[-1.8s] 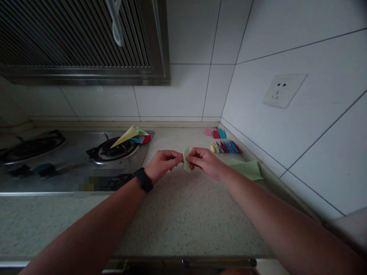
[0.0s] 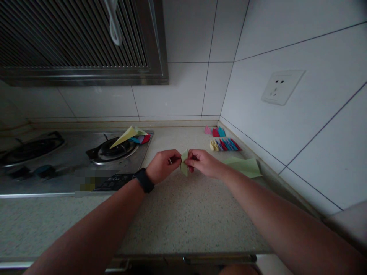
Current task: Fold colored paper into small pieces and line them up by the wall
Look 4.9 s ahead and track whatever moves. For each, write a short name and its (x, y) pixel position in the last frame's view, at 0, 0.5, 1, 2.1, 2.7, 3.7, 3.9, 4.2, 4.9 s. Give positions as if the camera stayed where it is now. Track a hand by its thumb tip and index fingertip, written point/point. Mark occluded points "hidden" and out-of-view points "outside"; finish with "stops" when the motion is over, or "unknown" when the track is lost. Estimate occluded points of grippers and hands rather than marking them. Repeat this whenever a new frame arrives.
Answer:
small light green folded paper piece: (184, 162) (188, 156) (188, 152) (187, 153) (185, 159) (179, 147) (177, 145) (175, 144) (196, 145)
left hand: (182, 161)/(182, 163) (183, 157)/(182, 156) (186, 160)/(184, 157) (185, 163)/(185, 162) (182, 161)/(184, 163) (179, 152)/(178, 155) (177, 149)/(175, 153) (175, 148)/(174, 152) (177, 157)/(179, 153)
right hand: (184, 162)/(189, 163) (187, 154)/(191, 157) (188, 153)/(191, 156) (188, 154)/(189, 157) (186, 156)/(188, 159) (185, 161)/(188, 164) (188, 158)/(187, 159) (189, 159)/(183, 158) (205, 158)/(200, 158)

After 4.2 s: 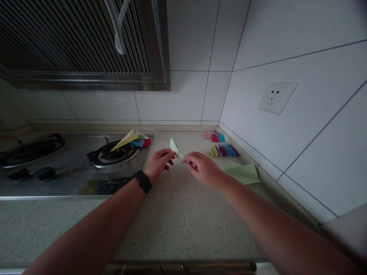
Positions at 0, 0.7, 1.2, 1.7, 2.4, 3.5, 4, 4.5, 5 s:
small light green folded paper piece: (175, 149) (196, 150) (206, 149) stops
left hand: (176, 153)/(174, 157) (177, 161)/(179, 158) (181, 165)/(183, 167) (183, 167)/(185, 166) (183, 168)/(185, 169) (183, 170)/(185, 170) (183, 171)/(185, 172) stops
right hand: (189, 164)/(183, 163) (205, 163)/(200, 163) (207, 159)/(212, 163) (205, 160)/(211, 162) (205, 160)/(210, 159) (207, 159)/(210, 157) (207, 160)/(211, 157) (207, 160)/(210, 159) (205, 162)/(208, 158)

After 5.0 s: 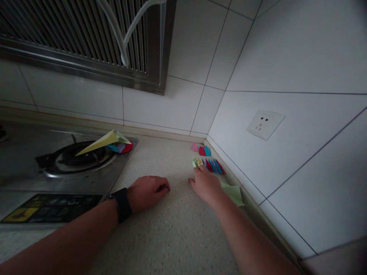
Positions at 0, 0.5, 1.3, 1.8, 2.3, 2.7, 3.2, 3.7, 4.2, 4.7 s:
right hand: (192, 179)/(195, 173) (203, 170)/(200, 168) (203, 176)/(201, 171) (201, 177)/(199, 170) (199, 178)/(199, 171) (197, 178)/(198, 171) (196, 177)/(199, 174) (196, 177)/(198, 172) (192, 178)/(192, 169) (191, 179)/(191, 171)

